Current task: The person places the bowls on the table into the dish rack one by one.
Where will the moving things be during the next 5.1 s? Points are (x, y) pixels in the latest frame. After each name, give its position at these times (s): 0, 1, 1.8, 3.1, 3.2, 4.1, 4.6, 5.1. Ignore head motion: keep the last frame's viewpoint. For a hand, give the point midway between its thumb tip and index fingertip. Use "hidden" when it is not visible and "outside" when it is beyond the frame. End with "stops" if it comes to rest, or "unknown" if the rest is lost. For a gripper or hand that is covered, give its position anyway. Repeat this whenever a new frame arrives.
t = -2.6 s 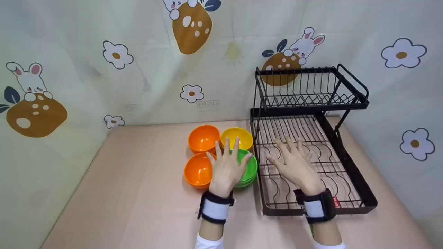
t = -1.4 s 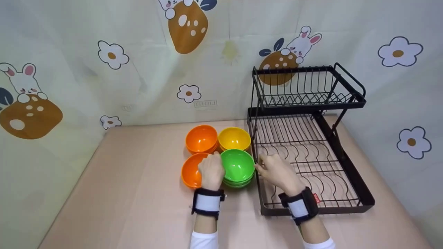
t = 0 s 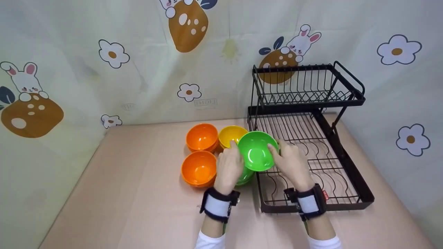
green plastic bowl: (258, 151) (276, 153) (286, 149) (283, 132) (282, 132) (274, 140) (272, 142) (267, 144)
left hand: (233, 151) (255, 154) (255, 165) stops
right hand: (270, 146) (291, 151) (303, 149) (299, 130) (297, 130) (283, 131) (277, 133) (272, 136)

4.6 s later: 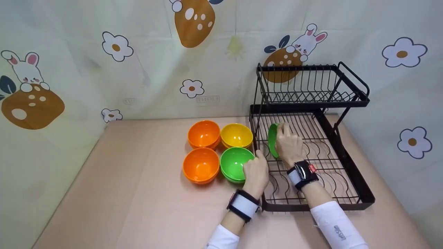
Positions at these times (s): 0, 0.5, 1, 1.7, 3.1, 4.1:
green plastic bowl: (237, 163) (237, 163) (237, 163) (237, 163) (239, 163) (250, 148)
left hand: (258, 165) (258, 163) (258, 163) (257, 163) (243, 182) (247, 167)
right hand: (279, 132) (274, 134) (271, 134) (277, 129) (272, 135) (268, 134)

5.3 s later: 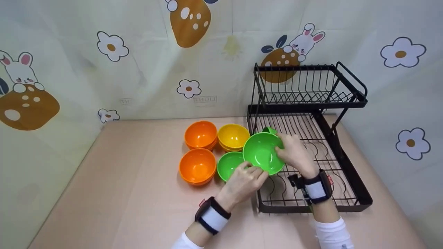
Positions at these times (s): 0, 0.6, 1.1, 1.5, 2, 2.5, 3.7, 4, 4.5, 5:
green plastic bowl: (264, 154) (276, 148) (288, 141) (296, 135) (301, 131) (294, 138) (282, 141) stops
left hand: (260, 175) (264, 175) (257, 178) (255, 186) stops
right hand: (271, 144) (286, 140) (302, 132) (311, 129) (316, 127) (305, 132) (286, 135) (284, 134) (281, 134) (279, 131)

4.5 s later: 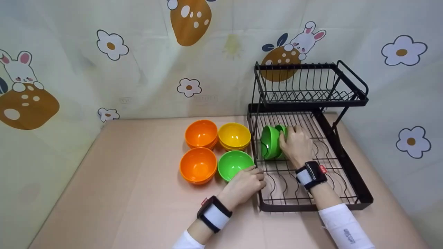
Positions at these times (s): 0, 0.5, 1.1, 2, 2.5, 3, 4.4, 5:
green plastic bowl: (281, 140) (281, 139) (276, 132) (282, 145) stops
green plastic bowl: (235, 166) (235, 166) (235, 166) (236, 165) (236, 165) (244, 157) (258, 153) (267, 147)
left hand: (258, 187) (258, 187) (255, 176) (242, 182) (243, 182) (247, 178) (259, 176) (270, 181)
right hand: (282, 132) (280, 130) (268, 137) (251, 153) (254, 145) (258, 140) (262, 143) (271, 135)

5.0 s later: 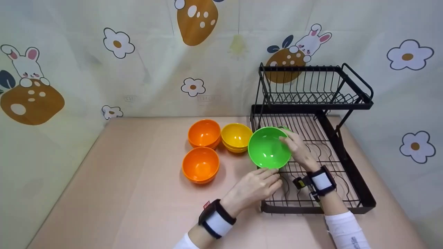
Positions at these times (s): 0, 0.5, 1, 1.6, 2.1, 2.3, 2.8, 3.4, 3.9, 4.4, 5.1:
green plastic bowl: (270, 148) (275, 143) (278, 141) (289, 137) (302, 133) (307, 131) (314, 132) (308, 136) (301, 140) (297, 142) (296, 142)
left hand: (272, 182) (264, 188) (260, 191) stops
right hand: (274, 136) (282, 131) (288, 130) (299, 126) (312, 124) (318, 123) (321, 124) (315, 128) (304, 131) (297, 130) (295, 131)

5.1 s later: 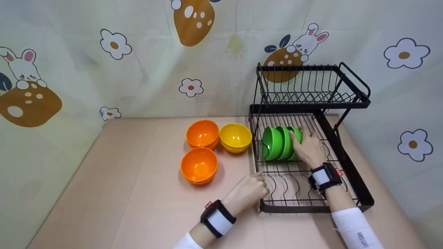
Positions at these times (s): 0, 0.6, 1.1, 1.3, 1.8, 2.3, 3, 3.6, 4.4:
left hand: (260, 194) (259, 193) (260, 190) (262, 186) (258, 167) (246, 151) (237, 150) (237, 150) (235, 147)

